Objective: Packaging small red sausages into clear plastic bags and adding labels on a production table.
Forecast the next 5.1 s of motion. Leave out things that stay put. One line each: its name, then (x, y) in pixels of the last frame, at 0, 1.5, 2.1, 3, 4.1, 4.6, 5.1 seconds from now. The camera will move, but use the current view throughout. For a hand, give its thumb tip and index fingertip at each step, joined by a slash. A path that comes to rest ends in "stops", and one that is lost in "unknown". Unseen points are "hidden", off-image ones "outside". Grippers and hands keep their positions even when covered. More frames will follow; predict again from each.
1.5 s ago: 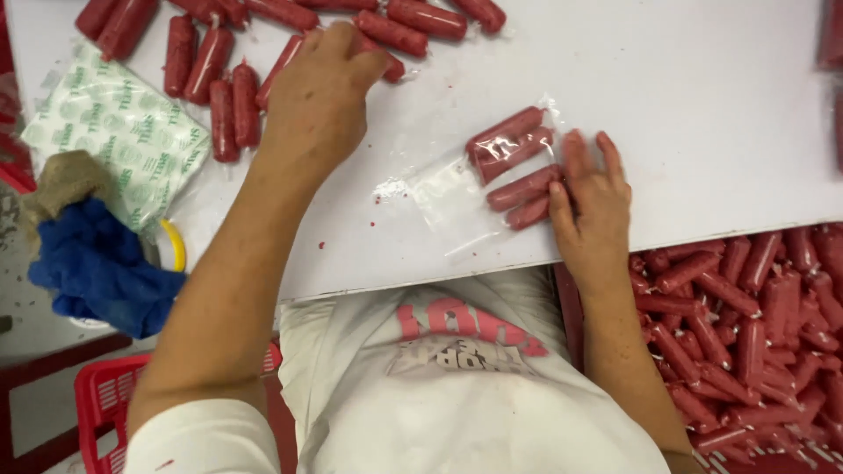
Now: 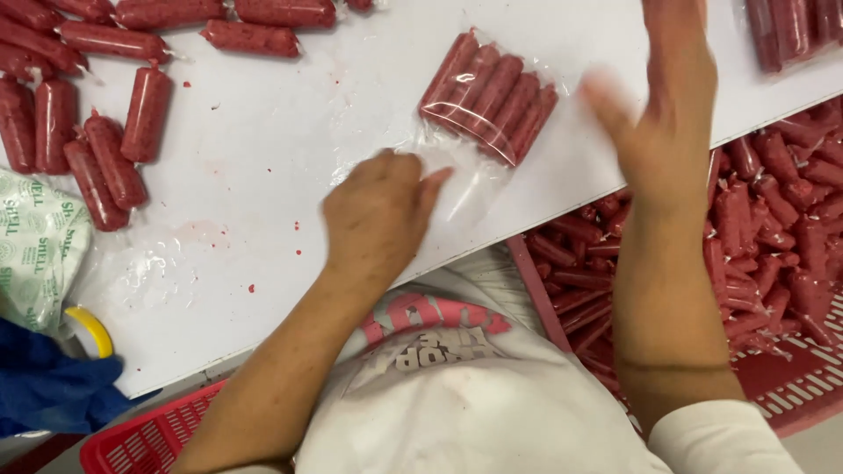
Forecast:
clear plastic bag of sausages: (479, 121) (451, 149) (452, 150) (463, 137) (461, 149) (418, 156) (481, 167)
green paper label: hidden hidden hidden (332, 103) (488, 136) (488, 145) (488, 154)
left hand: (452, 174)/(410, 182) outside outside (330, 111)/(319, 124) (403, 189)/(395, 184) (403, 247)/(357, 100) (483, 230)/(496, 173)

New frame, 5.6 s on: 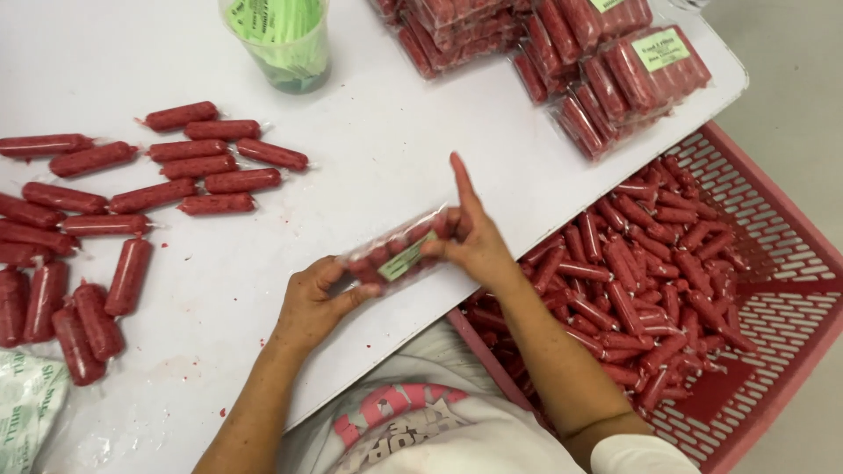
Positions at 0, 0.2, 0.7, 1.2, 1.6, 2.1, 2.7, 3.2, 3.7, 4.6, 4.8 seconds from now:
clear plastic bag of sausages: (395, 253) (458, 188) (481, 88) (488, 86) stops
green paper label: (407, 257) (463, 173) (479, 77) (482, 76) stops
empty clear plastic bag: hidden hidden hidden hidden hidden hidden (435, 213) (415, 196) (415, 196) (415, 189) (423, 189)
small red sausage: (273, 154) (273, 154) (273, 154) (273, 154) (273, 154) (273, 154) (273, 154) (272, 156) (325, 232) stops
small red sausage: (242, 180) (242, 180) (242, 180) (242, 180) (242, 180) (242, 180) (242, 180) (242, 180) (208, 190) (333, 236) (333, 236)
small red sausage: (187, 150) (187, 150) (187, 150) (187, 150) (187, 150) (187, 150) (187, 150) (187, 150) (187, 150) (209, 145) (215, 158)
small red sausage: (216, 204) (216, 204) (216, 204) (216, 204) (216, 204) (216, 204) (216, 204) (216, 204) (190, 201) (234, 232) (234, 232)
small red sausage: (199, 166) (199, 166) (199, 166) (199, 166) (199, 166) (199, 166) (199, 166) (199, 166) (199, 166) (213, 162) (212, 202)
left hand: (373, 290)/(368, 258) (363, 272)/(353, 231) (362, 277)/(364, 250) (194, 379)/(191, 358) (71, 410)/(22, 399) (244, 421)/(246, 430) (413, 234)/(410, 243) (314, 156)/(293, 156) (266, 193)/(241, 170) (191, 152)/(203, 144) (196, 158)/(217, 148)
right hand: (423, 249)/(464, 156) (452, 191)/(482, 124) (451, 124)/(449, 78) (423, 243)/(420, 183) (406, 276)/(394, 226) (354, 411)/(348, 276) (447, 178)/(512, 135) (401, 252)/(396, 224) (394, 264)/(396, 247) (417, 251)/(399, 245) (428, 257)/(399, 246)

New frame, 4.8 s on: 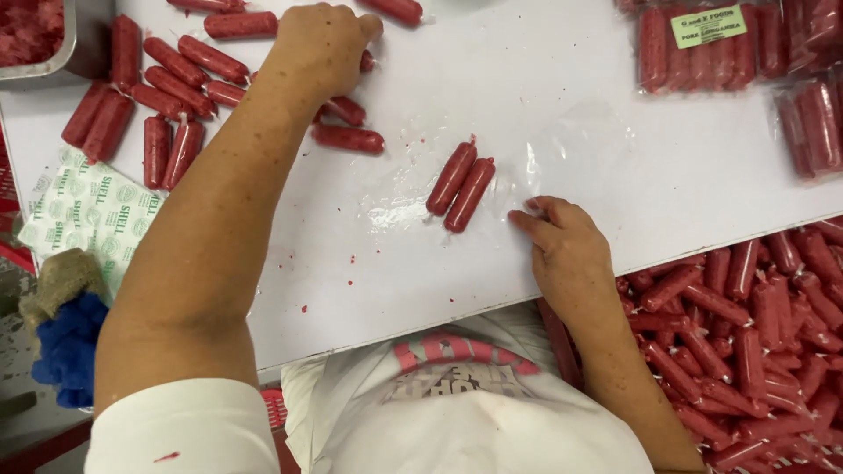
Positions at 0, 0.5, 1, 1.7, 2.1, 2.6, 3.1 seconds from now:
empty clear plastic bag: (569, 155) (568, 155) (577, 150) (579, 163) (571, 165) (565, 163) (568, 182)
small red sausage: (452, 178) (471, 171) (475, 184) (482, 197) (435, 144) (526, 245) (513, 230)
small red sausage: (469, 195) (469, 195) (469, 195) (485, 229) (424, 167) (494, 280) (478, 265)
small red sausage: (350, 57) (464, 164) (459, 167) (487, 188) (435, 136) (528, 231) (514, 225)
small red sausage: (393, 7) (393, 7) (411, 1) (426, 150) (415, 117) (520, 229) (508, 226)
left hand: (334, 53)/(356, 46) (467, 189)/(455, 185) outside/(414, 6) (486, 216)/(504, 195) (434, 172)/(445, 124) (521, 256)/(527, 215) (527, 239)/(522, 191)
right hand: (544, 235)/(516, 212) (543, 236)/(518, 209) (531, 224)/(522, 206) (531, 229)/(523, 213) (533, 235)/(525, 202) (551, 247)/(563, 186) (525, 250)/(509, 196)

